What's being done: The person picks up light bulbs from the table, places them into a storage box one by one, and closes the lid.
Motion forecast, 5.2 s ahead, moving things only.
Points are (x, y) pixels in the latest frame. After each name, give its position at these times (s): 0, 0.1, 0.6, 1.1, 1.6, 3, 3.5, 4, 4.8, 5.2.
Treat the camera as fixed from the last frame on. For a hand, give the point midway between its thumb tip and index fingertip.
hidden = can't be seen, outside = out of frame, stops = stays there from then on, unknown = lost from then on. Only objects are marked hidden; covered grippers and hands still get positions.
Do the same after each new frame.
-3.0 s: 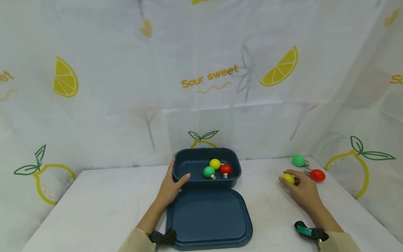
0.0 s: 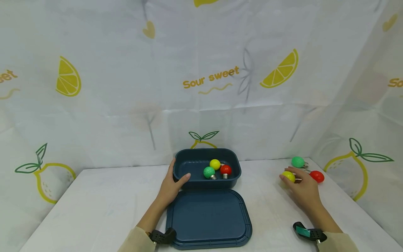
yellow light bulb: (289, 177) (288, 175) (275, 169) (257, 155) (240, 147) (225, 165) stops
right hand: (288, 173) (287, 172) (274, 166) (257, 151) (241, 144) (225, 163) stops

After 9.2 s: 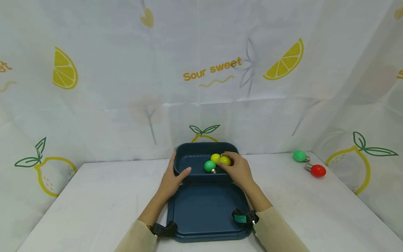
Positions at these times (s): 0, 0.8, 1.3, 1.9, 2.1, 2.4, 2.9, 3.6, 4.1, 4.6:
yellow light bulb: (225, 161) (225, 162) (225, 161) (225, 162) (224, 162) (225, 162) (224, 163) (222, 170) stops
right hand: (225, 160) (225, 160) (225, 160) (225, 161) (225, 160) (225, 160) (224, 161) (225, 160) (252, 149) (301, 157)

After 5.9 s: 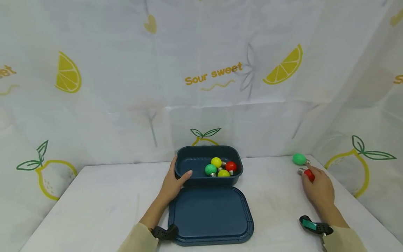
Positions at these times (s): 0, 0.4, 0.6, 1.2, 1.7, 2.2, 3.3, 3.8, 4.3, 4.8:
red light bulb: (308, 175) (304, 176) (303, 176) (296, 177) (290, 174) (272, 160) (212, 151) (208, 158) stops
right hand: (313, 171) (305, 171) (303, 171) (295, 175) (291, 173) (275, 159) (214, 149) (208, 158) (207, 162) (208, 162)

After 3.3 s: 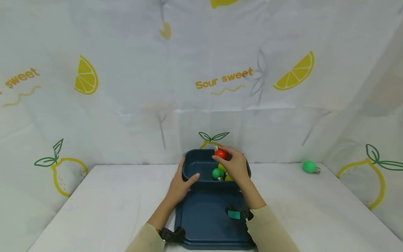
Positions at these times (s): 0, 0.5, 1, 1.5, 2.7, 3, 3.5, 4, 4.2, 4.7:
red light bulb: (220, 154) (216, 162) (215, 165) (215, 165) (216, 164) (216, 165) (217, 164) (218, 166) stops
right hand: (221, 153) (215, 161) (215, 165) (215, 166) (218, 164) (219, 164) (220, 164) (223, 162) (229, 156) (280, 161)

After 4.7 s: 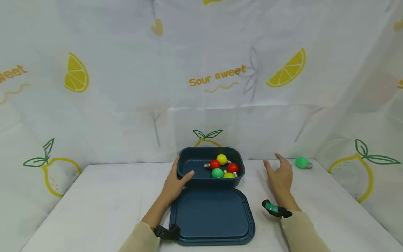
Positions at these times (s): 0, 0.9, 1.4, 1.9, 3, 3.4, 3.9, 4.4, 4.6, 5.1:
green light bulb: (303, 162) (300, 162) (294, 168) (287, 174) (248, 149) (232, 147) (222, 141) (213, 150) (210, 155) (208, 161)
right hand: (274, 157) (305, 160) (298, 167) (289, 173) (252, 143) (234, 144) (225, 138) (216, 148) (212, 154) (210, 160)

